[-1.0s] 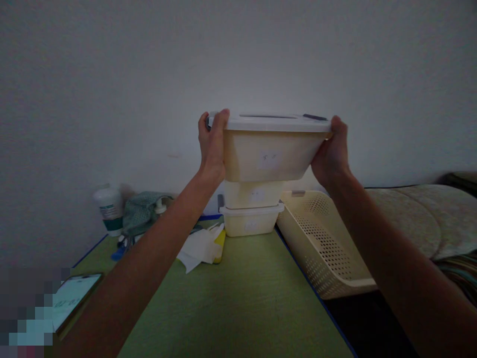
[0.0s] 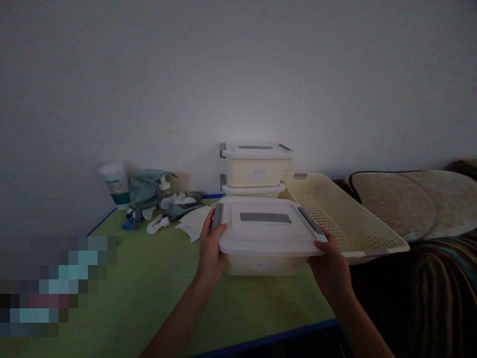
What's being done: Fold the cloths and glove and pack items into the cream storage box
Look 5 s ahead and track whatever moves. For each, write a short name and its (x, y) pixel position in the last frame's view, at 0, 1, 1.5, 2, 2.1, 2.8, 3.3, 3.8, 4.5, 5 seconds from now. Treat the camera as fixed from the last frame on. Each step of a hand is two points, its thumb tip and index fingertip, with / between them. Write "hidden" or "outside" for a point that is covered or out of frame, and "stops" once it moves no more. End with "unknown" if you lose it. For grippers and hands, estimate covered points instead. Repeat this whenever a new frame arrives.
cream storage box with white lid: (268, 237) (264, 233) (264, 233) (264, 233) (264, 233) (264, 233) (261, 242) (258, 217) (254, 197) (256, 194)
cream storage box: (256, 172) (256, 172) (262, 167) (278, 117) (286, 108) (291, 139) (287, 138) (274, 133) (266, 129) (266, 130)
cream storage box with white lid: (253, 192) (255, 190) (256, 187) (267, 172) (271, 175) (276, 213) (270, 204) (265, 182) (260, 168) (258, 167)
white box lid with gray handle: (256, 149) (256, 149) (261, 142) (284, 78) (292, 63) (299, 94) (291, 100) (277, 105) (267, 107) (266, 107)
left hand: (226, 223)/(216, 209) (230, 186)/(223, 177) (233, 184)/(230, 170) (235, 150)/(238, 136) (237, 149)/(238, 134) (229, 180)/(230, 165) (225, 174)/(229, 160) (229, 161)/(233, 155) (231, 150)/(233, 147) (234, 151)/(234, 132)
right hand: (315, 239)/(319, 227) (285, 187)/(286, 180) (285, 176)/(285, 174) unknown

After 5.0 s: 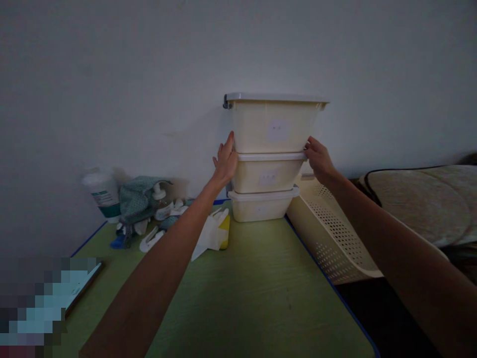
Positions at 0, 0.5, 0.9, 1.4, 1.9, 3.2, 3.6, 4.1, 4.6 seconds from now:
cream storage box: (274, 127) (284, 113) (324, 117) (317, 241) (290, 281) (284, 293) (282, 283) stops
white box lid with gray handle: (276, 97) (287, 79) (326, 62) (310, 161) (286, 223) (278, 234) (276, 229) stops
right hand: (302, 149)/(297, 138) (312, 131)/(309, 128) (343, 153)/(355, 148) (339, 239)/(357, 229) (315, 285)/(324, 272) (342, 257)/(348, 236) (314, 222)/(312, 207) stops

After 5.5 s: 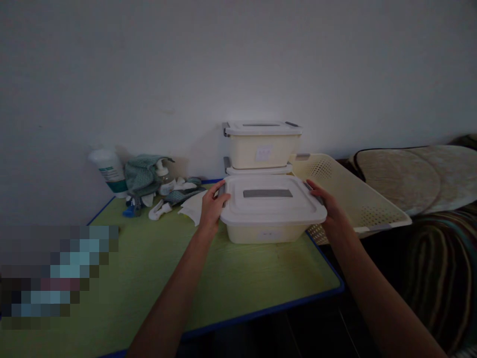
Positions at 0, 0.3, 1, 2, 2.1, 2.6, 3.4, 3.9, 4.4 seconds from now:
cream storage box: (269, 229) (268, 228) (268, 227) (267, 218) stops
white box lid with gray handle: (269, 197) (268, 196) (268, 196) (268, 195) (268, 195) (267, 162) (267, 121) (264, 124) (263, 124)
left hand: (230, 194)/(226, 181) (229, 194)/(225, 181) (216, 195)/(217, 186) (228, 218)/(225, 192) (226, 218)/(224, 192) (208, 191)/(209, 161) (233, 126)/(230, 121) stops
right hand: (308, 192)/(306, 183) (305, 191)/(304, 180) (302, 193)/(302, 183) (318, 215)/(318, 198) (318, 215)/(319, 197) (330, 181)/(330, 160) (313, 122)/(309, 118) (305, 128)/(301, 124) (301, 126)/(299, 123)

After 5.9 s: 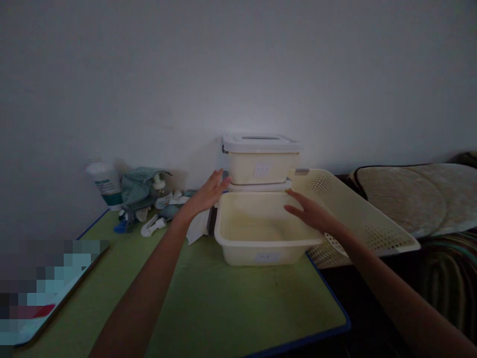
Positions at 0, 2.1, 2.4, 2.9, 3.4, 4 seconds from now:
left hand: (231, 178)/(223, 170) (220, 255)/(229, 221) (216, 247)/(224, 215) (210, 237)/(221, 217) stops
right hand: (285, 200)/(284, 189) (296, 248)/(283, 226) (295, 260)/(285, 231) (291, 260)/(284, 232) stops

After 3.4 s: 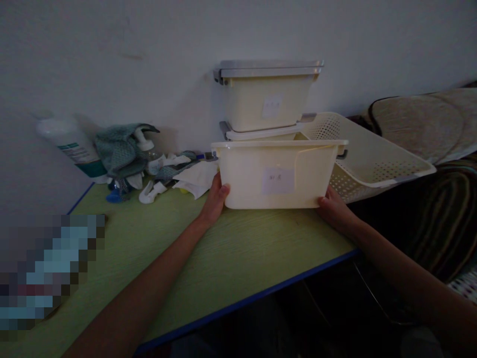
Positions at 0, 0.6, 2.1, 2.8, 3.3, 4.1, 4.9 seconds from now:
cream storage box: (277, 175) (278, 175) (287, 171) (288, 167) stops
left hand: (224, 182)/(231, 170) (225, 183)/(231, 169) (252, 202)/(246, 184) (226, 179)/(232, 184) (182, 176)/(186, 168) (189, 178)/(181, 156) (176, 167)/(181, 164)
right hand: (317, 196)/(301, 177) (318, 197)/(302, 177) (309, 192)/(310, 182) (296, 216)/(296, 211) (211, 203)/(207, 203) (201, 205)/(195, 202) (202, 207)/(196, 205)

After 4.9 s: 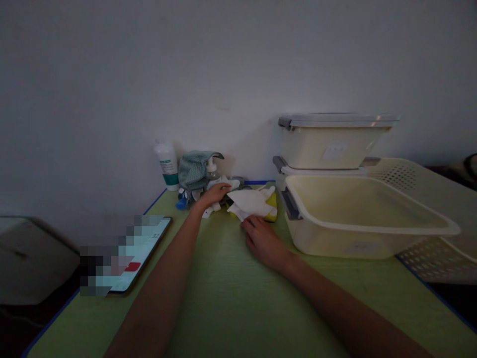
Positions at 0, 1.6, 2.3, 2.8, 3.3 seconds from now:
green mesh cloth: (225, 189) (195, 200) (205, 226) stops
white rubber glove: (224, 184) (195, 149) (209, 143) (221, 218) (216, 230)
left hand: (230, 191)/(232, 188) (200, 157)/(198, 159) (198, 147)/(201, 128) (215, 194)/(210, 197) (212, 211)/(216, 204)

